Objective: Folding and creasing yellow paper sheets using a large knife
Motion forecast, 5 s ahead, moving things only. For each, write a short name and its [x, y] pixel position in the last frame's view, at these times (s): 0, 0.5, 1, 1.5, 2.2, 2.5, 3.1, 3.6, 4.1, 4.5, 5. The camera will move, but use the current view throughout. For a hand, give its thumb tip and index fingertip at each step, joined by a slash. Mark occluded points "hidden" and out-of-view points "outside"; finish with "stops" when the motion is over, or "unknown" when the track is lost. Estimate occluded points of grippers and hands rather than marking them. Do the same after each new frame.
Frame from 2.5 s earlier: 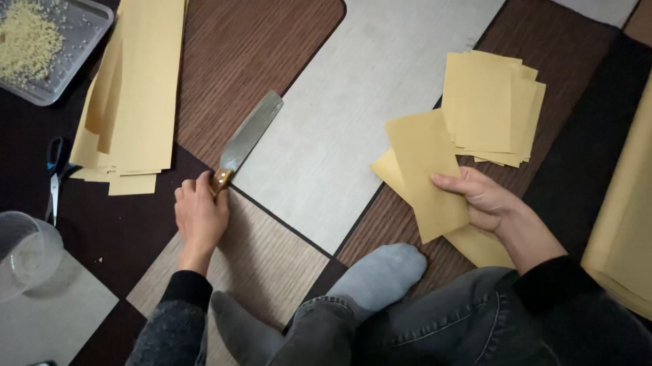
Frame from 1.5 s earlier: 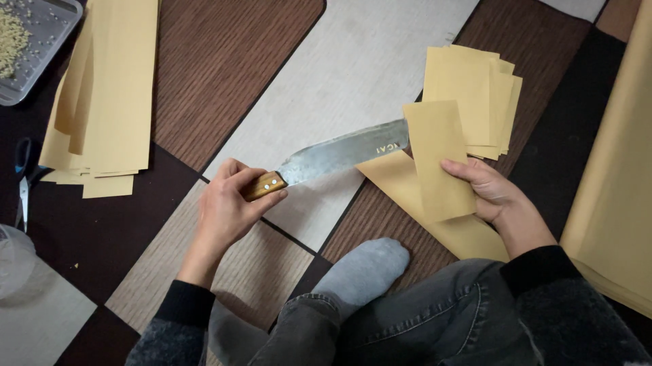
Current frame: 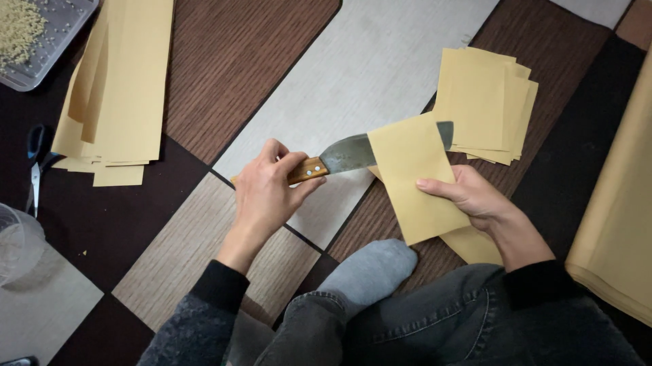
large knife with wooden handle: [344, 156] [326, 160] [344, 157] [337, 164] [313, 160] [349, 166] [314, 158] [363, 164] [312, 158] [358, 166] [310, 159]
left hand: [318, 183]/[306, 161] [303, 187]/[290, 166] [318, 184]/[307, 163] [312, 189]/[302, 167] [290, 187]/[279, 164] [322, 190]/[314, 168] [289, 184]/[277, 161] [340, 185]/[330, 162] [290, 185]/[278, 161] [333, 189]/[325, 166] [285, 186]/[275, 160]
right hand: [422, 185]/[424, 188] [436, 180]/[438, 185] [427, 186]/[430, 190] [424, 185]/[427, 189] [427, 185]/[430, 189] [416, 190]/[421, 194] [426, 187]/[430, 190] [418, 192]/[423, 195] [425, 189]/[431, 194] [417, 195]/[422, 199] [420, 193]/[426, 197]

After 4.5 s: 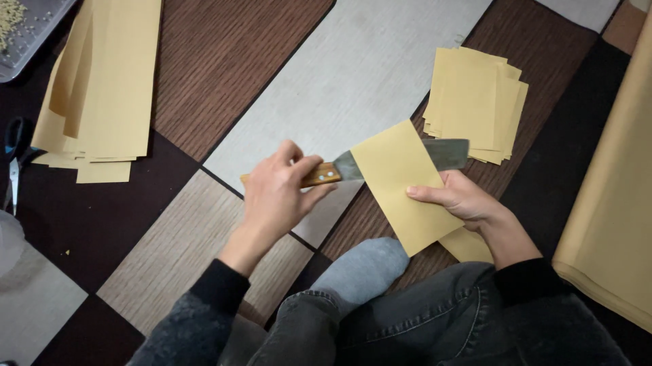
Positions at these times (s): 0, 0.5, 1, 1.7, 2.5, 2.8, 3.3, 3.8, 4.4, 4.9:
large knife with wooden handle: [354, 165] [307, 157] [358, 164] [328, 160] [313, 156] [355, 162] [267, 132] [257, 147] stops
folded yellow paper sheet: [406, 186] [410, 185] [405, 190] [406, 190] [404, 194] [403, 198] [403, 188] [396, 175] [423, 151] [472, 99]
left hand: [329, 188]/[321, 164] [280, 184]/[270, 158] [332, 186]/[324, 159] [302, 186]/[292, 160] [288, 185]/[279, 159] [330, 185]/[325, 158] [254, 166]/[235, 149] [348, 179]/[336, 160] [376, 171]/[369, 164] [344, 181]/[346, 170]
right hand: [412, 194]/[417, 198] [415, 192]/[420, 196] [409, 198]/[415, 202] [411, 198]/[416, 200] [409, 202]/[417, 205] [406, 206]/[414, 208] [407, 196]/[414, 200] [405, 181]/[399, 185] [447, 188]/[446, 184] [506, 165]/[515, 161]

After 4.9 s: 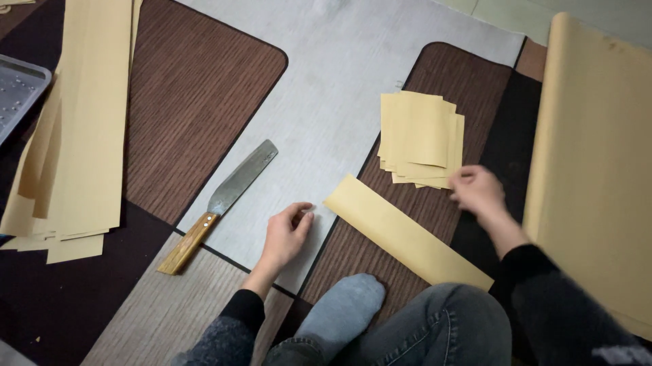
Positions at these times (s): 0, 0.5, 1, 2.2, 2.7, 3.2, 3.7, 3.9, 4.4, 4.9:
long yellow paper strip: [405, 236] [393, 236] [345, 220] [315, 200] [319, 204] [320, 205] [314, 208] stops
left hand: [310, 218]/[311, 207] [312, 219]/[312, 210] [335, 207]/[331, 205] [319, 224]/[321, 189] [343, 243]/[333, 205] [330, 226]/[322, 197] [302, 226]/[299, 197] stops
right hand: [453, 181]/[461, 176] [401, 229]/[403, 219] [361, 205]/[361, 191] [363, 214]/[369, 214] [365, 211]/[364, 217] stops

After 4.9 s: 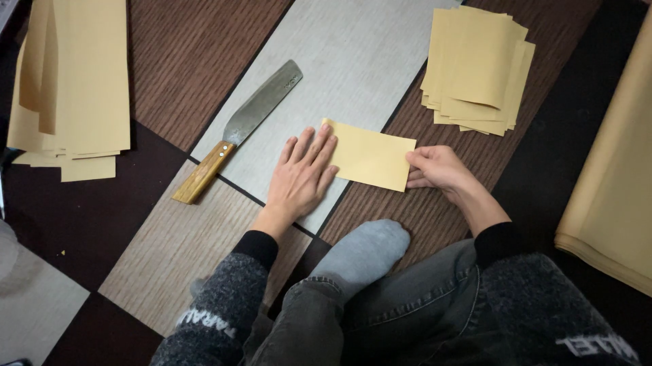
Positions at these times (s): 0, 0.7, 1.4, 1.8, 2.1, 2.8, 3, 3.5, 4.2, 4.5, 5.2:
long yellow paper strip: [367, 157] [368, 156] [393, 166] [394, 166] [396, 163] stops
left hand: [337, 168]/[336, 136] [338, 168]/[336, 135] [362, 173]/[360, 143] [362, 176]/[360, 143] [362, 180]/[360, 146] [356, 220]/[360, 185] [353, 219]/[357, 186] [354, 223]/[358, 185] [353, 193]/[353, 174] [349, 181]/[351, 169] [344, 209]/[343, 198]
right hand: [410, 154]/[406, 161] [407, 154]/[408, 162] [435, 164]/[444, 170] [367, 157]/[356, 138] [365, 154]/[356, 139] [370, 156]/[359, 143] [365, 170]/[352, 150] [361, 158]/[352, 140] [360, 160]/[349, 137] [360, 158]/[350, 137] [365, 154]/[353, 136]

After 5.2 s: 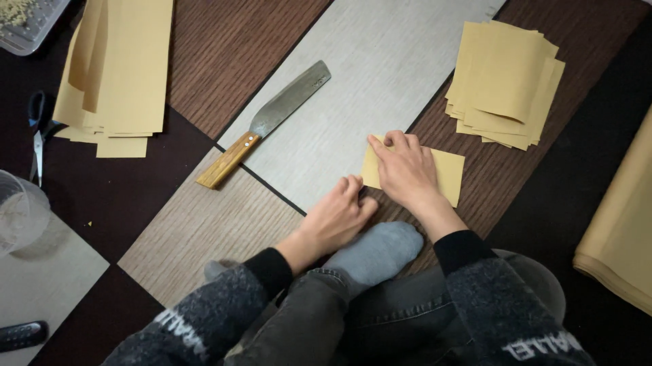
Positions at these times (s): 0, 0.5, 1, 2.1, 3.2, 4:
large knife with wooden handle: [264, 122] [264, 122] [264, 122] [264, 122] [299, 133] [304, 138]
long yellow paper strip: [413, 170] [409, 171] [412, 179] [422, 143] [457, 142] [459, 140]
left hand: [357, 212]/[356, 201] [358, 206]/[354, 201] [355, 185]/[356, 160] [320, 139]/[312, 123] [290, 163]/[271, 142] [289, 166]/[275, 144]
right hand: [382, 160]/[372, 142] [397, 157]/[404, 129] [404, 167]/[412, 158] [436, 163]/[428, 161] [470, 162]/[458, 157] [473, 161]/[461, 156]

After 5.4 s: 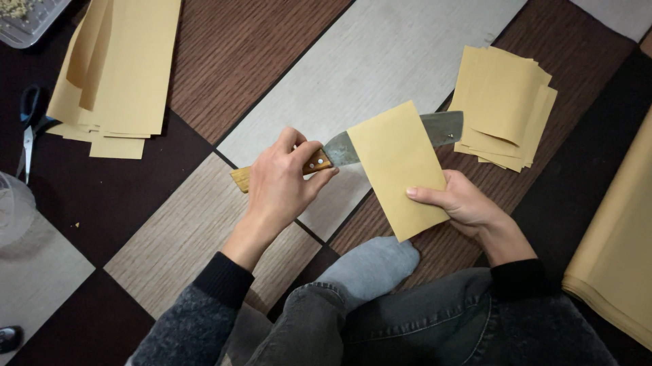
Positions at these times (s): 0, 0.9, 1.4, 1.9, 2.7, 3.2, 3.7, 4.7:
large knife with wooden handle: [346, 149] [316, 147] [348, 150] [321, 150] [308, 146] [350, 151] [319, 147] [313, 146]
long yellow paper strip: [398, 170] [436, 162] [410, 171] [425, 167] [430, 165] [408, 175] [420, 171] [420, 170]
left hand: [329, 173]/[320, 150] [297, 174]/[286, 149] [329, 175]/[319, 150] [301, 174]/[292, 151] [291, 170]/[280, 146] [332, 173]/[326, 149] [302, 171]/[292, 148] [300, 171]/[290, 146]
right hand: [410, 191]/[414, 192] [445, 184]/[445, 181] [420, 195]/[424, 193] [435, 189]/[437, 187] [439, 185]/[441, 185] [420, 198]/[424, 196] [429, 193]/[434, 191] [430, 196]/[434, 194]

